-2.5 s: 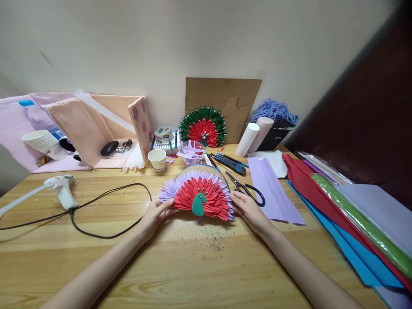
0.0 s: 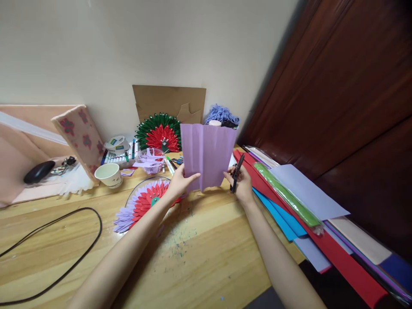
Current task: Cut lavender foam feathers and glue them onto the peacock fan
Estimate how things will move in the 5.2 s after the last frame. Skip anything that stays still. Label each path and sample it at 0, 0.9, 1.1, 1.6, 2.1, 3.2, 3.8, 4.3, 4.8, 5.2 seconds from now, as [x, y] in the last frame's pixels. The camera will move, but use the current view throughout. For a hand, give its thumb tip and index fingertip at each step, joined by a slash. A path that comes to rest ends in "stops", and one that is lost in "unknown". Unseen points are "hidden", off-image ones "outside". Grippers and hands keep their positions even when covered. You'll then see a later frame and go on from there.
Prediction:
black scissors: [236, 173] [223, 180] [223, 177] [226, 185] [225, 176] [222, 179] [224, 179] [225, 179] [193, 200] [194, 200]
large lavender sheet: [207, 156] [196, 170] [198, 175] [209, 183] [200, 179] [202, 182] [202, 177] [205, 169] [158, 141] [157, 143]
left hand: [198, 173]/[195, 166] [190, 171]/[187, 166] [192, 175]/[192, 168] [193, 180]/[199, 177] [187, 176]/[189, 173] [201, 181]/[205, 182] [206, 184]/[203, 183] [198, 177]/[197, 182] [159, 153]/[161, 154] [159, 154]/[161, 154]
right hand: [224, 172]/[230, 172] [211, 179]/[221, 179] [213, 178]/[215, 180] [218, 180]/[217, 178] [214, 180]/[222, 179] [212, 179]/[218, 178] [209, 183]/[219, 182] [212, 179]/[220, 180] [211, 194]/[187, 212] [212, 192]/[185, 214]

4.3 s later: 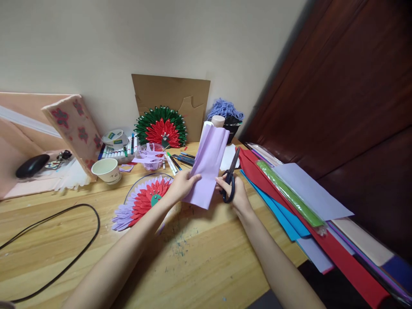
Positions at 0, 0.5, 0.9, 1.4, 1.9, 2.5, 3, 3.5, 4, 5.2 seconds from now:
black scissors: [230, 177] [197, 199] [198, 199] [203, 193] [205, 191] [209, 186] [211, 184] [214, 182] hidden [250, 169]
large lavender sheet: [207, 167] [157, 135] [157, 137] [167, 140] [175, 142] [187, 148] [193, 154] [197, 157] [205, 166] [225, 187]
left hand: [200, 175]/[200, 180] [160, 148]/[162, 150] [160, 149]/[162, 150] [168, 152]/[170, 154] [174, 154]/[176, 158] [184, 159]/[185, 161] [189, 163]/[189, 164] [196, 167]/[195, 170] [203, 175]/[201, 179] [215, 178]/[211, 174]
right hand: [216, 176]/[223, 177] [216, 193]/[189, 211] [217, 191]/[187, 213] [221, 187]/[200, 205] [225, 184]/[203, 204] [229, 181]/[203, 199] [229, 180]/[205, 196] [229, 179]/[210, 196] unknown

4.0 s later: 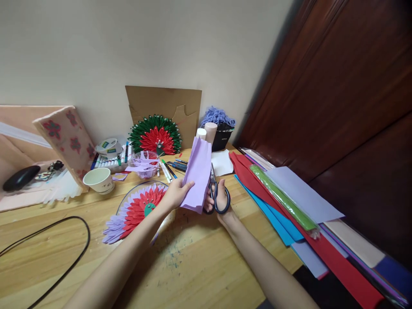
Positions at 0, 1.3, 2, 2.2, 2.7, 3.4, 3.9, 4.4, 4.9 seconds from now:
black scissors: hidden [242, 174] [246, 174] [230, 179] [241, 173] [205, 200] [202, 201] stops
large lavender sheet: [198, 173] [221, 193] [205, 205] stops
creased lavender piece: hidden hidden [189, 198] [183, 200] [187, 171] [183, 190] [181, 187] [187, 183] [184, 183]
left hand: [196, 182]/[194, 187] [209, 184]/[205, 181] [194, 189]/[192, 190] [186, 192]/[182, 193] [181, 181]/[176, 191] [188, 192]/[181, 201] [187, 179]/[188, 194] [192, 183]/[192, 192] [192, 182]/[185, 194]

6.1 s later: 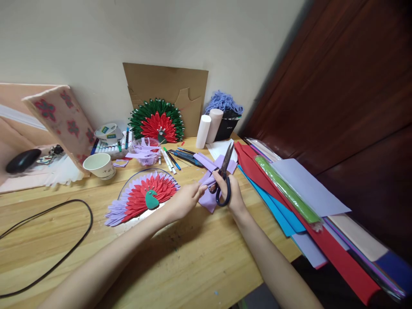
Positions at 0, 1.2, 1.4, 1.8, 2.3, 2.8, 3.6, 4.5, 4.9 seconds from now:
black scissors: [223, 173] [221, 177] [222, 176] [221, 176] [224, 176] [227, 181] [192, 197] stops
creased lavender piece: [207, 181] [198, 185] [196, 182] [190, 181] [189, 183] [189, 174] [170, 162] stops
left hand: [209, 186]/[203, 198] [202, 184]/[193, 179] [196, 177]/[190, 177] [187, 171]/[184, 170] [183, 179]/[182, 168] [201, 178]/[200, 174] [181, 163]/[178, 160] stops
right hand: [212, 171]/[213, 178] [207, 177]/[210, 183] [209, 178]/[211, 177] [208, 176]/[210, 178] [206, 179]/[215, 178] [206, 179]/[213, 179] [200, 196]/[184, 208] [197, 201]/[187, 208] [193, 201]/[186, 208]

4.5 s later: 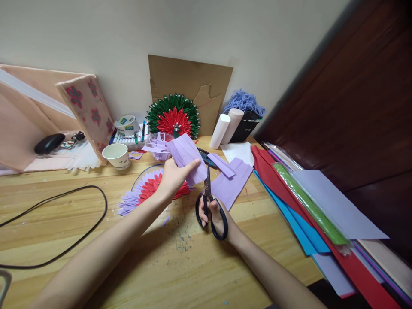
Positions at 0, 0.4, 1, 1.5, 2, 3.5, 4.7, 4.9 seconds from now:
creased lavender piece: [187, 158] [187, 158] [190, 161] [192, 159] [196, 162] [207, 178] [211, 176] [212, 177]
left hand: [200, 160]/[196, 157] [199, 160]/[195, 158] [201, 165]/[197, 164] [199, 163]/[195, 165] [200, 164]/[196, 169] [199, 163]/[197, 172] [201, 170]/[197, 178] [202, 172]/[198, 179]
right hand: [214, 203]/[201, 208] [210, 202]/[199, 208] [206, 199]/[200, 206] [210, 201]/[199, 210] [208, 199]/[200, 207] [210, 205]/[202, 208] [219, 205]/[201, 211] [219, 204]/[202, 210]

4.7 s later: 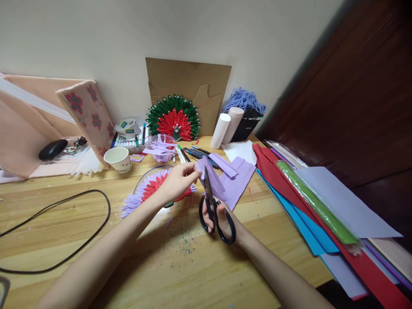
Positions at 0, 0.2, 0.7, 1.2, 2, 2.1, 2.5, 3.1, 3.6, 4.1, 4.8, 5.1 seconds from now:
black scissors: [210, 202] [211, 200] [211, 199] [215, 199] [226, 189] [234, 184] [229, 182] [213, 206] stops
creased lavender piece: [212, 177] [213, 178] [205, 179] [207, 181] [200, 189] [195, 195] [195, 195] [221, 179] [184, 175] hidden hidden hidden
small lavender feather piece: hidden hidden [200, 169] [202, 169] [205, 170] [206, 173] [197, 166] [147, 160] [124, 179] [135, 172] [136, 176] [135, 176]
left hand: [202, 172]/[198, 180] [203, 174]/[199, 181] [199, 173]/[197, 180] [199, 173]/[194, 180] [202, 175]/[198, 182] [205, 177]/[201, 183] [198, 172]/[195, 163] [141, 162]/[146, 165] [122, 178]/[129, 177] [133, 174]/[141, 173] [122, 175]/[127, 173] [140, 181]/[144, 180]
right hand: [221, 206]/[204, 212] [221, 205]/[204, 212] [221, 207]/[204, 211] [217, 206]/[208, 209] [222, 189]/[217, 198] [224, 182]/[227, 191] [229, 184]/[234, 183] [228, 167]/[230, 162] [130, 177]/[128, 178] [143, 175]/[137, 173] [151, 175]/[151, 175] [149, 176]/[148, 176]

